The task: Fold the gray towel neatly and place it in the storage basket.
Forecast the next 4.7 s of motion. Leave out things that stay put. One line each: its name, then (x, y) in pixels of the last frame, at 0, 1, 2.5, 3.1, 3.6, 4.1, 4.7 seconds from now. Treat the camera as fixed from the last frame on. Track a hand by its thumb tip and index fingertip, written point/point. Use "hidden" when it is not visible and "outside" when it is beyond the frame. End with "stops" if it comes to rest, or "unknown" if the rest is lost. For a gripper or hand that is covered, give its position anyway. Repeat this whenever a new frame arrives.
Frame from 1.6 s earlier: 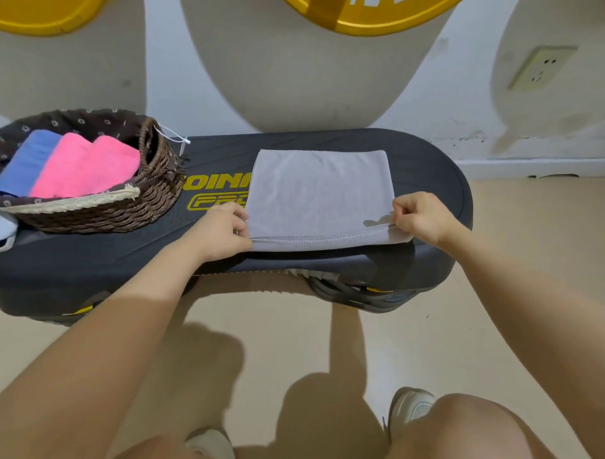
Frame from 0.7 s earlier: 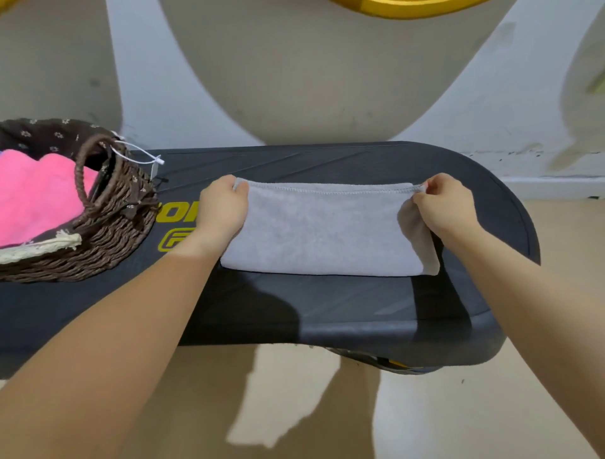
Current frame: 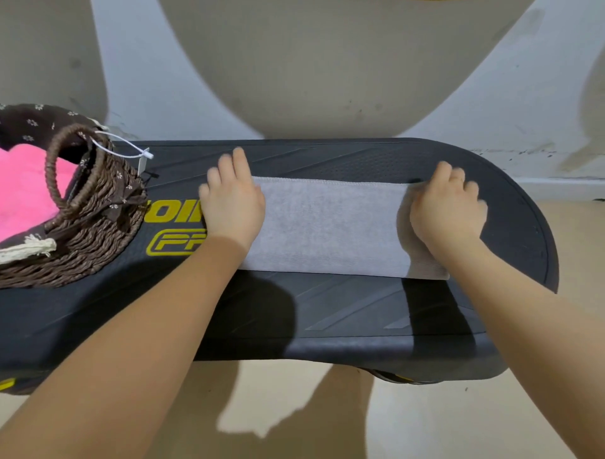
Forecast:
gray towel: (336, 227) (334, 229) (293, 220) (273, 224) (276, 223) stops
left hand: (253, 185)/(235, 152) (311, 246)/(267, 189) (262, 194)/(279, 189) (225, 212)/(216, 225) (270, 218)/(270, 179) (279, 249)/(270, 179) (287, 243)/(272, 189)
right hand: (430, 191)/(441, 174) (411, 231)/(433, 203) (281, 204)/(296, 208) (269, 246)/(293, 208) (274, 231)/(298, 200) (290, 181)/(311, 155) (301, 229)/(332, 218)

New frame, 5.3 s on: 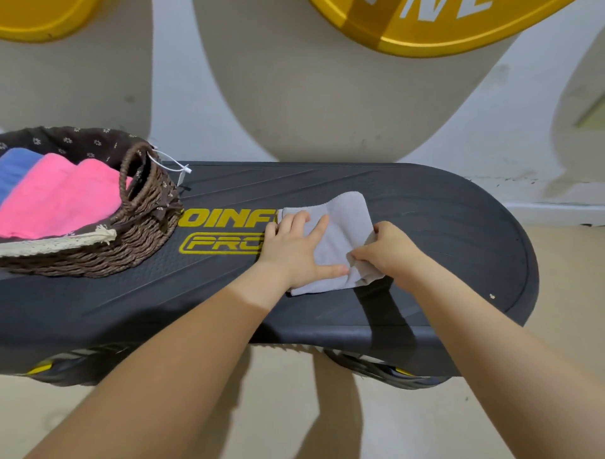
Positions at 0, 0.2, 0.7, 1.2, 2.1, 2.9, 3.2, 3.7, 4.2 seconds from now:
gray towel: (331, 243) (328, 240) (304, 236) (298, 243) (296, 242) (258, 235) (121, 185) (50, 138) (103, 199)
left hand: (345, 263)/(326, 210) (341, 266)/(320, 203) (303, 262)/(293, 246) (296, 239)/(290, 205) (307, 282)/(281, 204) (251, 246)/(263, 183) (114, 197)/(90, 163) (51, 162)/(36, 154) (58, 184)/(48, 210)
right hand: (350, 252)/(364, 240) (336, 246)/(345, 215) (292, 244)/(310, 218) (303, 246)/(291, 246) (293, 220)/(325, 211) (258, 250)/(260, 217) (137, 190)/(125, 155) (26, 106)/(38, 96) (121, 179)/(105, 174)

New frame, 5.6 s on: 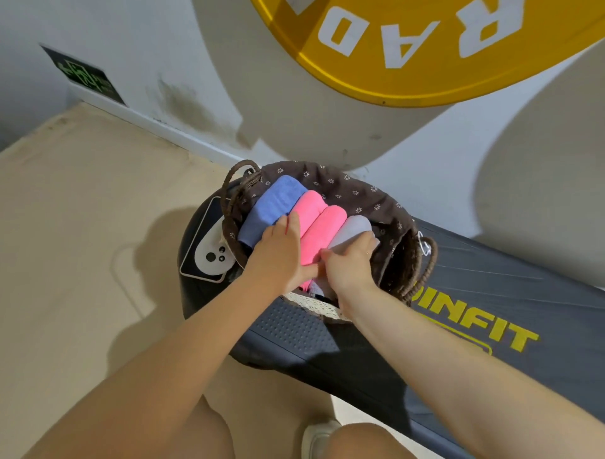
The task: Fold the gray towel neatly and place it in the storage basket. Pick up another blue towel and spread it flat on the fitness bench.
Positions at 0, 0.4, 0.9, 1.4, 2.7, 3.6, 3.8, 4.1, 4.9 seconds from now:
gray towel: (348, 248) (342, 243) (342, 236) (345, 246) stops
left hand: (328, 260)/(292, 209) (299, 226)/(275, 199) (320, 232)/(318, 213) (347, 269)/(362, 224) unknown
right hand: (320, 248)/(357, 233) (312, 249)/(355, 223) (307, 256)/(346, 219) (375, 280)/(368, 221) unknown

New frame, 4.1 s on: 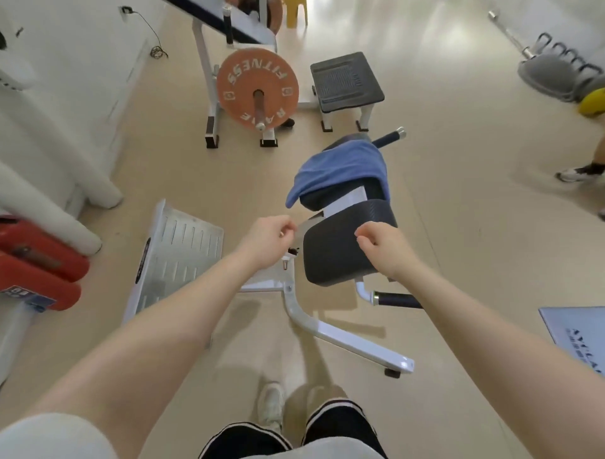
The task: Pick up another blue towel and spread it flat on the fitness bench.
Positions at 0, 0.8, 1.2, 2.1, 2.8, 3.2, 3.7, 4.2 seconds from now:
blue towel: (340, 168) (342, 161) (338, 160) (208, 288) outside outside outside hidden
left hand: (289, 228)/(297, 231) (315, 173)/(321, 174) (298, 175)/(304, 175) (167, 285)/(169, 291) outside unknown
right hand: (363, 232)/(356, 234) (360, 165)/(364, 168) (365, 172)/(357, 163) (186, 260)/(198, 255) outside outside unknown

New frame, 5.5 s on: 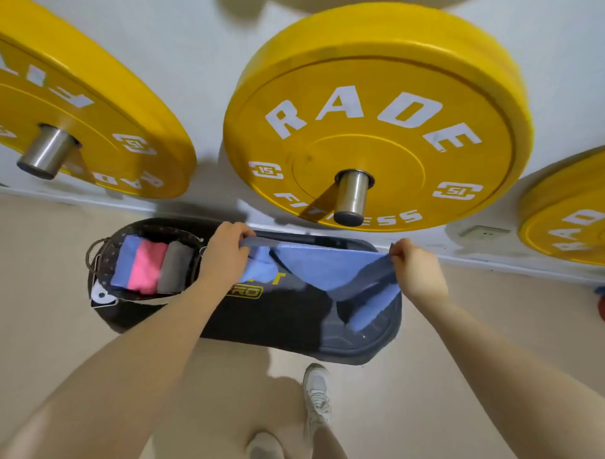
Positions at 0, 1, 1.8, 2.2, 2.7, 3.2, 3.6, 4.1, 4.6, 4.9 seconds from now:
blue towel: (326, 273) (314, 286) (308, 318) (301, 315) (313, 316) (300, 324) (273, 323) (288, 316) (300, 308) (304, 306)
left hand: (240, 243)/(250, 236) (270, 304)/(269, 299) (232, 311)/(235, 312) (228, 319)/(230, 318) (262, 310)/(257, 308) (243, 309)/(235, 312) (203, 323)/(194, 320) (292, 301)/(296, 294) (348, 273)/(344, 267) (348, 271)/(345, 265)
right hand: (399, 252)/(393, 254) (367, 315)/(363, 311) (258, 301)/(256, 299) (255, 299)/(248, 299) (271, 291)/(262, 283) (266, 274)/(264, 271) (226, 290)/(214, 272) (332, 295)/(334, 278) (398, 293)/(399, 287) (402, 285)/(401, 283)

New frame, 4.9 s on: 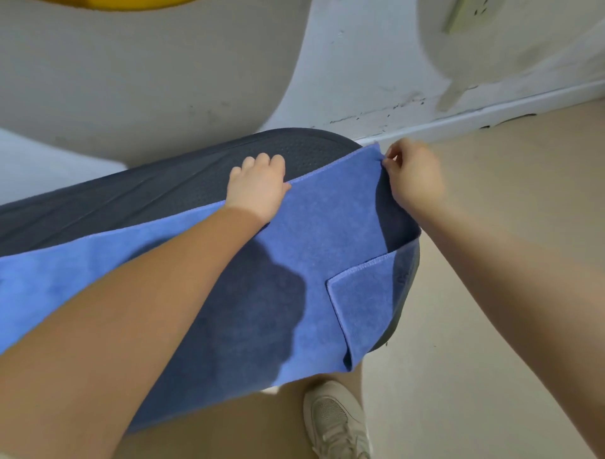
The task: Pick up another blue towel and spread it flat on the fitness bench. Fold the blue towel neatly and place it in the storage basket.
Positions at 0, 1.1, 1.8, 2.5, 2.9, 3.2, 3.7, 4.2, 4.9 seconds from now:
blue towel: (217, 284) (198, 319) (213, 322) (146, 358) (47, 398) (82, 389) (106, 360) (118, 346) (132, 344)
left hand: (282, 177)/(272, 171) (372, 325)/(362, 262) (420, 265)/(388, 282) (323, 261)/(328, 275) (62, 322)/(41, 368) outside outside outside outside
right hand: (391, 155)/(389, 157) (430, 311)/(434, 282) (422, 315)/(382, 296) (357, 177)/(369, 179) (52, 205)/(54, 212) outside outside outside outside

